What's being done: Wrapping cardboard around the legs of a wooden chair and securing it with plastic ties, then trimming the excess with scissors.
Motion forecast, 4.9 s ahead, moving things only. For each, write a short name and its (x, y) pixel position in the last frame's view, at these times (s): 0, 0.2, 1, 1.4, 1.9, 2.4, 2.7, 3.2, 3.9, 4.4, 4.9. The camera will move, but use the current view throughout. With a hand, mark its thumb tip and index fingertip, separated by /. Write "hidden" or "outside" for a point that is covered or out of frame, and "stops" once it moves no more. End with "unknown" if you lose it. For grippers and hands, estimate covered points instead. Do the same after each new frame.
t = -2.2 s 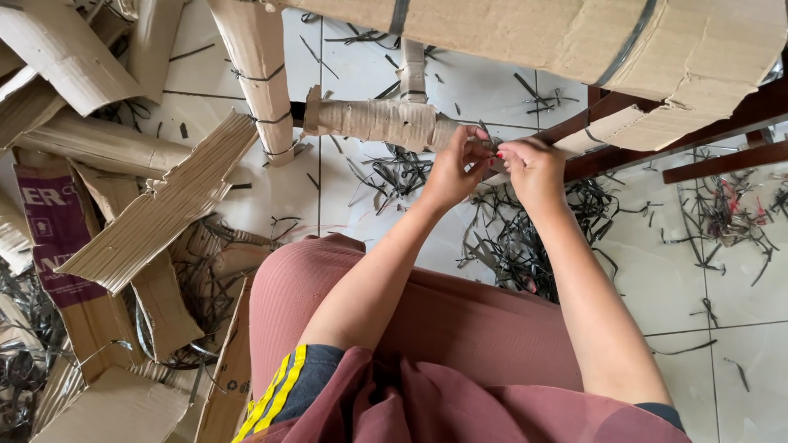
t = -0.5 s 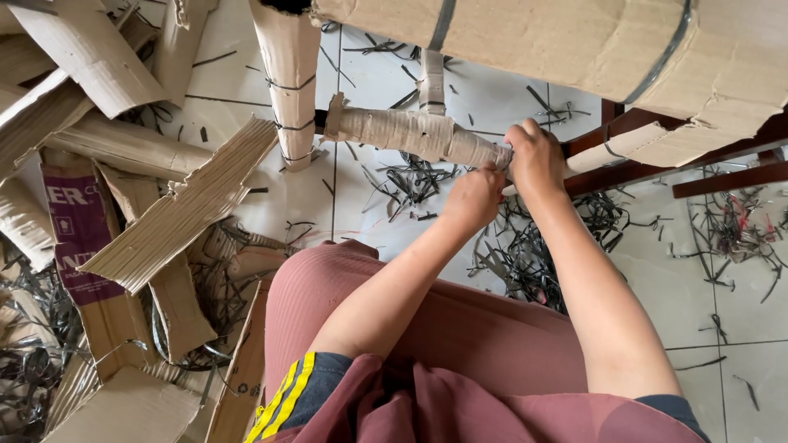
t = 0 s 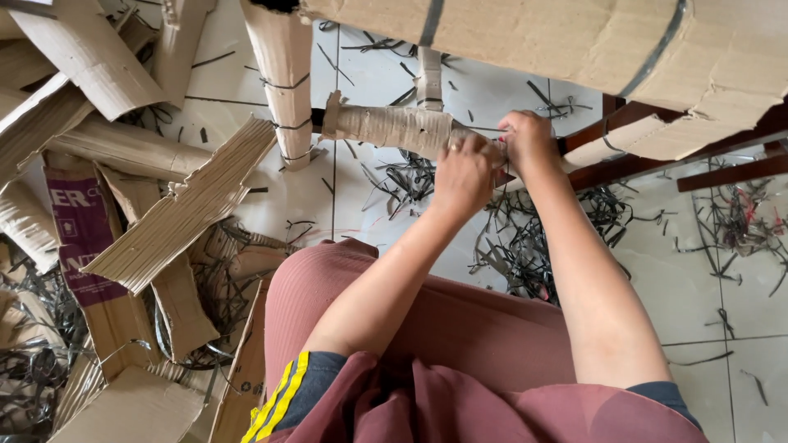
black plastic tie: (502, 148) (508, 137) (509, 161) (511, 158) (510, 153) (515, 157) (513, 164) (511, 164) stops
left hand: (497, 179)/(493, 164) (505, 154)/(506, 146) (505, 149)/(504, 151) (506, 153)/(505, 153) (503, 158)/(499, 155) (503, 157)/(500, 158) (501, 157)/(498, 157) (504, 158)/(504, 157) (503, 160)/(497, 153) (502, 160)/(502, 156) (505, 156)/(503, 158)
right hand: (506, 135)/(500, 132) (510, 127)/(511, 123) (512, 172)/(510, 171) (517, 168)/(513, 170) (515, 151)/(516, 151) (515, 162)/(520, 152) (506, 171)/(518, 165) (516, 159)/(514, 160) (511, 162)/(507, 155) stops

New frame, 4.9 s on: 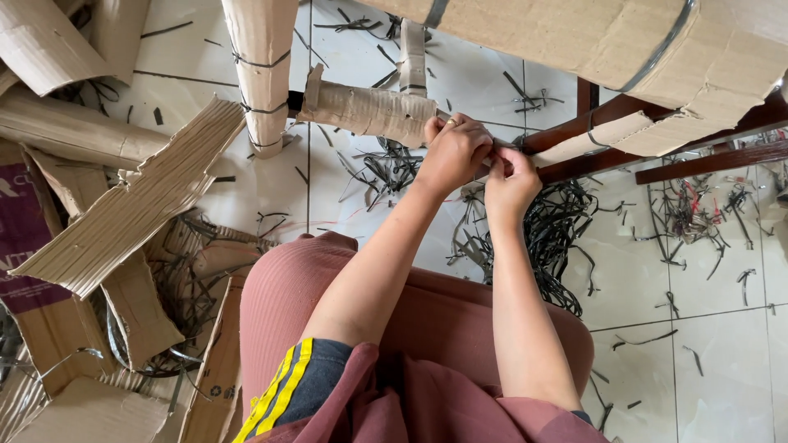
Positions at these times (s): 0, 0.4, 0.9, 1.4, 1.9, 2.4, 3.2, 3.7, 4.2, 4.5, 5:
black-and-red handled scissors: hidden hidden hidden (477, 258) (488, 261) (468, 247) (488, 246) (478, 246) (521, 242) (531, 240) (507, 232)
black plastic tie: (494, 150) (493, 151) (483, 148) (487, 148) (487, 148) (487, 148) (487, 148) (487, 148) (489, 147) (487, 149) (481, 139)
left hand: (491, 147)/(489, 149) (487, 139)/(478, 139) (473, 141)/(473, 140) (454, 273)/(447, 243) (501, 313)/(468, 296) (491, 305)/(456, 286) (495, 253)/(494, 224) (491, 245)/(490, 227) (483, 163)/(502, 149) (493, 155)/(492, 153) (486, 141)/(476, 135)
right hand: (494, 157)/(496, 151) (499, 165)/(497, 164) (479, 184)/(479, 179) (506, 232)/(499, 237) (514, 276)/(516, 283) (481, 268)/(488, 248) (486, 278)/(491, 271) (480, 271)/(489, 256) (536, 262)/(502, 267) (543, 261)/(513, 278) (498, 268)/(508, 266)

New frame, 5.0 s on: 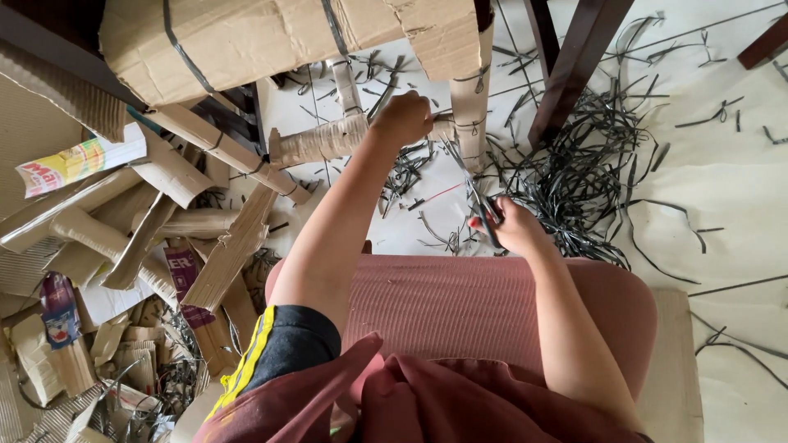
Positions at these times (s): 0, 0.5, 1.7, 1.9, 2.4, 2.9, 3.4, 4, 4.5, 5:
black-and-red handled scissors: (475, 193) (469, 181) (462, 171) (462, 176) (487, 203) (458, 226) (454, 231) stops
tangled bundle of black plastic ties: (579, 176) (579, 176) (579, 176) (579, 176) (579, 176) (579, 176) (579, 176) (579, 176) (546, 184) (524, 186)
black plastic tie: hidden hidden hidden hidden hidden hidden hidden hidden (453, 216) (426, 190)
left hand: (429, 122)/(423, 120) (442, 137)/(434, 114) (445, 126)/(436, 118) (443, 121)/(436, 115) (412, 192)/(408, 187) (430, 256)/(426, 242) (428, 256)/(424, 245) (426, 256)/(425, 248) (445, 229)/(442, 202) (399, 185)/(409, 191)
right hand: (470, 229)/(489, 225) (481, 214)/(496, 203) (463, 192)/(481, 193) (470, 194)/(478, 197) (503, 224)/(517, 233) (464, 239)/(480, 251) (469, 228)/(474, 229) (484, 188)/(493, 169) (455, 206)/(458, 198) (500, 203)/(494, 199)

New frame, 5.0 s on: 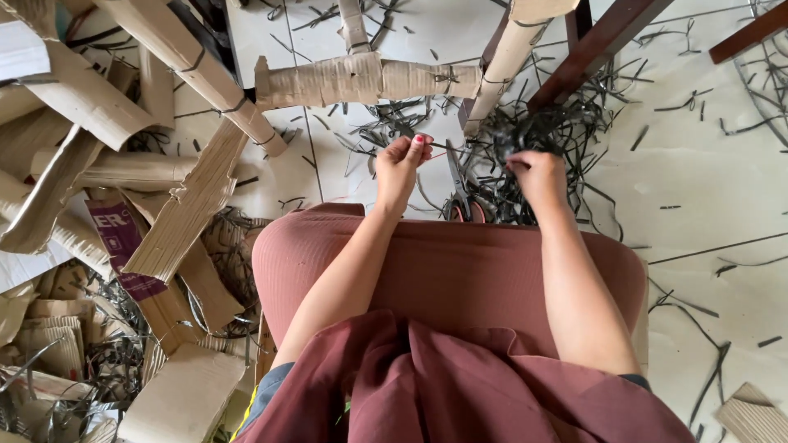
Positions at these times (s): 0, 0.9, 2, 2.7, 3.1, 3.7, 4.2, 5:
black-and-red handled scissors: (462, 193) (462, 193) (462, 193) (462, 193) (462, 193) (467, 183) (501, 176) (484, 163)
tangled bundle of black plastic ties: (532, 150) (539, 151) (544, 151) (607, 121) (596, 129) stops
black plastic tie: (441, 145) (413, 129) (453, 130) (452, 119) (432, 101) (427, 85) (424, 81) (437, 108)
left hand: (419, 136)/(428, 144) (422, 129)/(407, 118) (430, 134)/(442, 132) (431, 120)/(441, 117) (416, 108)/(428, 106) (409, 97)/(416, 103) (410, 103)/(422, 108) (441, 116)/(461, 92)
right hand: (510, 165)/(505, 160) (524, 147)/(515, 146) (602, 165)/(610, 155) (556, 167)/(578, 147) (457, 180)/(456, 176) (462, 214)/(482, 207) (524, 207)/(500, 207) (516, 178)/(487, 203)

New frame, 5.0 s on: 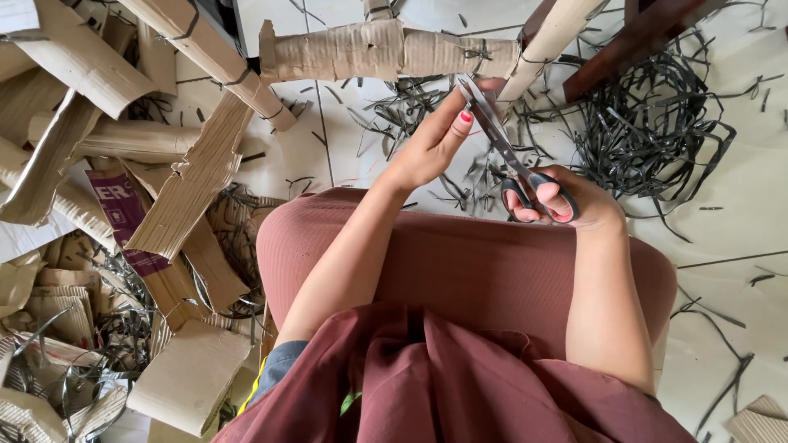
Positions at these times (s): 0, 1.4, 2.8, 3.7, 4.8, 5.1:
black-and-red handled scissors: (515, 166) (506, 162) (483, 183) stops
black plastic tie: (468, 103) (457, 125) (503, 129) stops
left hand: (471, 115)/(497, 85) (456, 104)/(443, 125) (492, 138)/(496, 137) (493, 139)/(501, 139) stops
right hand: (552, 190)/(513, 208) (547, 188)/(529, 212) (511, 124)/(506, 125) stops

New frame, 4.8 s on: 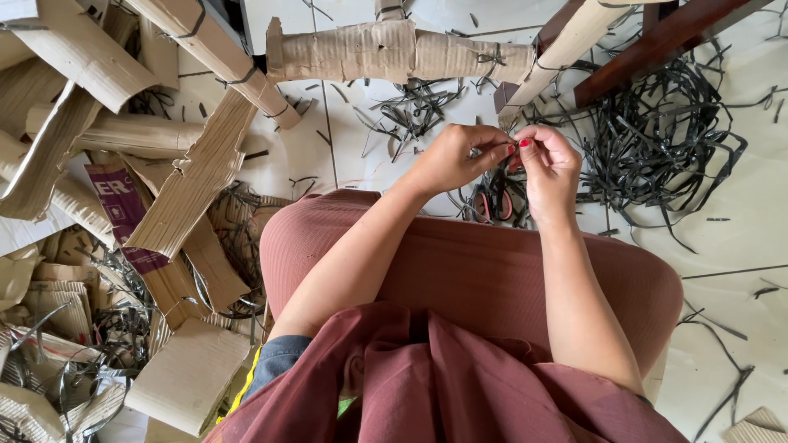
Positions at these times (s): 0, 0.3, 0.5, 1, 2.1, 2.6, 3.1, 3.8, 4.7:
right hand: (522, 134)/(517, 136) (524, 134)/(520, 136) (522, 135)/(517, 137) (516, 136)/(511, 138) (514, 157)/(510, 155) (509, 156)/(515, 154) (508, 156)/(516, 149) (512, 150)/(520, 147) (512, 148)/(516, 148)

